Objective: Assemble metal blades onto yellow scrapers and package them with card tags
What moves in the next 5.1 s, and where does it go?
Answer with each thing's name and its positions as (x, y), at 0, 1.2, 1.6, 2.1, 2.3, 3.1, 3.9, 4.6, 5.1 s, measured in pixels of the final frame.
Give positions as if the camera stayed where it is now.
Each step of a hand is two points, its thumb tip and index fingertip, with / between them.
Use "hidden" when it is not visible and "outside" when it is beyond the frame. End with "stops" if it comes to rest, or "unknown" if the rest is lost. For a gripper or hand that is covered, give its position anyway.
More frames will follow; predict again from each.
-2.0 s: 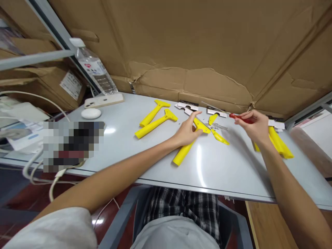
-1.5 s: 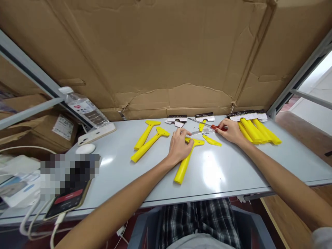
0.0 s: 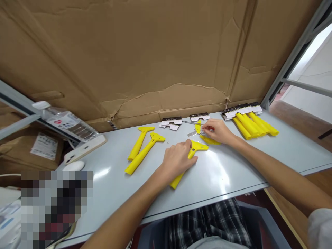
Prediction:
yellow scraper: (187, 162) (193, 162) (194, 165) (205, 168) (206, 168) (208, 166) (208, 167) (208, 166) (204, 163)
left hand: (194, 156)/(190, 150) (197, 150)/(190, 144) (201, 156)/(202, 153) (199, 153)/(195, 140) (197, 151)/(194, 143) (196, 151)/(194, 144) (195, 152)/(194, 145) (195, 151)/(194, 144) (191, 149)/(191, 142)
right hand: (204, 130)/(202, 130) (202, 135)/(200, 135) (201, 135)/(199, 135) (200, 138)/(198, 138) (200, 142)/(198, 144) (203, 141)/(199, 144) (205, 141)/(200, 145) (205, 141)/(198, 145) (204, 139)/(197, 141)

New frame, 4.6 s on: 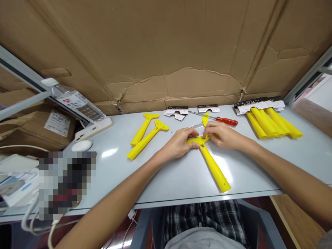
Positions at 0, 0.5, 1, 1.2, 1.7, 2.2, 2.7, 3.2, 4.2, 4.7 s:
yellow scraper: (212, 163) (208, 159) (197, 148) (189, 148) (192, 138) (191, 137) (187, 143) (188, 143) (190, 145) (190, 146)
metal blade strip: (198, 125) (198, 125) (198, 125) (198, 125) (198, 125) (198, 125) (204, 121) (203, 121) (206, 120) (206, 120)
left hand: (199, 145)/(199, 138) (195, 142)/(196, 134) (201, 140)/(196, 131) (193, 141)/(194, 130) (188, 142)/(200, 133) (191, 139)/(199, 133) (198, 132)/(198, 120) (197, 134)/(198, 123) (203, 135)/(204, 127) (204, 135)/(203, 127)
right hand: (212, 135)/(204, 138) (211, 133)/(203, 135) (207, 142)/(204, 146) (209, 140)/(201, 142) (215, 129)/(208, 129) (216, 129)/(208, 129) (214, 129)/(211, 129) (217, 127)/(213, 130) (207, 127)/(206, 129) (206, 127)/(205, 128)

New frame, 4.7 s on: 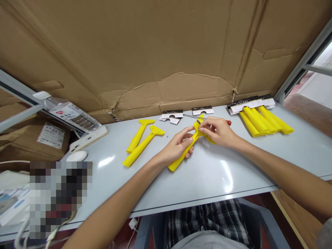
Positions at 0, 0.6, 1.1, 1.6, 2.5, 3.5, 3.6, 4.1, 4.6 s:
red-handled screwdriver: (207, 118) (207, 118) (208, 120) (211, 113) (220, 113) (220, 113) (219, 114) (222, 111) (197, 101)
left hand: (197, 137)/(198, 129) (199, 138)/(198, 130) (186, 133)/(186, 125) (186, 133)/(184, 125) (186, 132)/(185, 124) (187, 132)/(185, 124) (186, 132)/(185, 124) (186, 133)/(185, 125) (187, 134)/(186, 127)
right hand: (200, 129)/(200, 130) (200, 129)/(201, 130) (213, 122)/(214, 117) (216, 116)/(216, 112) (228, 112)/(230, 103) (227, 112)/(230, 105) (227, 113)/(229, 105) (233, 111)/(236, 97) (198, 93)/(200, 80)

